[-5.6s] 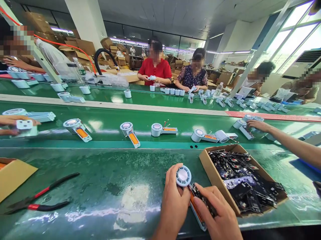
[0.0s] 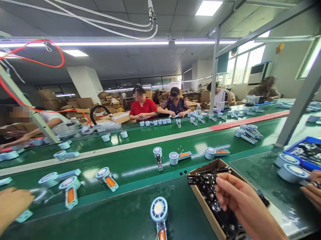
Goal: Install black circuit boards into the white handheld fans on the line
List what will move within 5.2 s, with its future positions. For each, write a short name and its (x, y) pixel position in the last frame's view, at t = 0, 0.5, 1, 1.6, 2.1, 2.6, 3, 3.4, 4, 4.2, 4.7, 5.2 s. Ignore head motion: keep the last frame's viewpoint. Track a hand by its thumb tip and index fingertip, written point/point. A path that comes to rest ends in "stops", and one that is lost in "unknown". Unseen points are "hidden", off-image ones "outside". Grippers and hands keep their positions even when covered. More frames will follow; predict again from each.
black circuit board: (202, 179) (172, 216) outside (136, 238) (143, 235) (141, 236) outside outside (148, 239) (149, 239) stops

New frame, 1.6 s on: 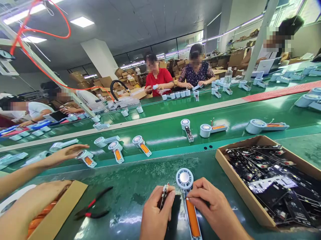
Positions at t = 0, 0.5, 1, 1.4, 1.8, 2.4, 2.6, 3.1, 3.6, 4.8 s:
white handheld fan: (188, 195) (188, 191) (189, 191) (188, 190) (188, 188) (190, 194) (190, 193) (188, 193) (187, 190) (187, 193)
black circuit board: (164, 198) (170, 197) (168, 197) (175, 204) (176, 203) (175, 199) (176, 200) (176, 200) (177, 200) (175, 204)
left hand: (175, 191)/(175, 194) (184, 192)/(183, 201) (178, 193)/(178, 187) (183, 200)/(183, 198) (181, 201)/(184, 202) (180, 197)/(180, 190) (181, 198)/(181, 191) (179, 198)/(177, 188) (180, 202)/(180, 189) (177, 204)/(178, 198)
right hand: (192, 197)/(187, 202) (190, 198)/(182, 198) (189, 195)/(184, 203) (187, 196)/(181, 199) (187, 198)/(182, 203) (192, 199)/(188, 201) (187, 194)/(184, 190) (187, 195)/(180, 199) (187, 196)/(184, 205) (188, 199)/(184, 210)

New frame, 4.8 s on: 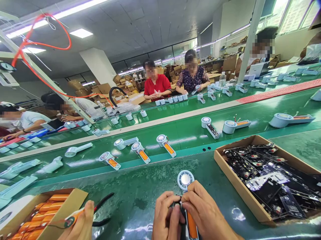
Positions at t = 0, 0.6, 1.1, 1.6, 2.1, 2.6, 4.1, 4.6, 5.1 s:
black circuit board: (177, 205) (178, 204) (177, 208) (180, 208) (185, 204) (185, 208) (203, 190) (209, 199) (201, 200)
left hand: (179, 205)/(180, 200) (180, 198)/(182, 203) (178, 207)/(180, 191) (178, 208)/(181, 191) (181, 209)/(183, 192) (184, 207)/(184, 191) (188, 197)/(185, 174) (189, 195)/(185, 174) (188, 194)/(182, 173)
right hand: (189, 199)/(186, 211) (189, 202)/(182, 202) (187, 197)/(188, 209) (191, 198)/(189, 206) (192, 197)/(188, 204) (193, 200)/(189, 206) (204, 190)/(201, 187) (219, 206)/(193, 194) (209, 202)/(204, 202)

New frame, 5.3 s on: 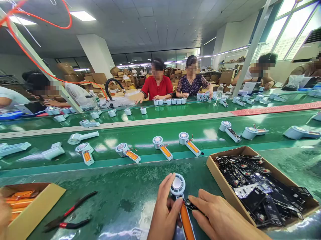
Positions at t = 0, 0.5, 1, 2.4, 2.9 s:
right hand: (199, 211)/(191, 208) (199, 212)/(193, 211) (202, 210)/(192, 202) (191, 210)/(185, 197) (195, 218)/(186, 195)

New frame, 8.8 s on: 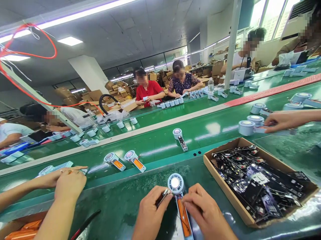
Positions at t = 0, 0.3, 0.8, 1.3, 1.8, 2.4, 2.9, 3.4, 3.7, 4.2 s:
black circuit board: (162, 198) (159, 202) (161, 204) (162, 203) (169, 214) (170, 216) (167, 212) (167, 208) (166, 207) (161, 211)
left hand: (172, 193)/(173, 199) (169, 195)/(168, 210) (172, 197)/(170, 213) (170, 195)/(171, 213) (173, 210)/(173, 201) (173, 212)/(176, 205) (172, 207)/(173, 200) (171, 205)/(169, 195) (171, 204)/(169, 193) (167, 204)/(172, 200)
right hand: (189, 202)/(183, 207) (191, 215)/(178, 213) (181, 203)/(172, 206) (179, 204)/(175, 209) (179, 202)/(174, 211) (176, 206)/(174, 215) (191, 199)/(183, 193) (193, 209)/(182, 214) (186, 202)/(183, 210) (179, 198)/(176, 201)

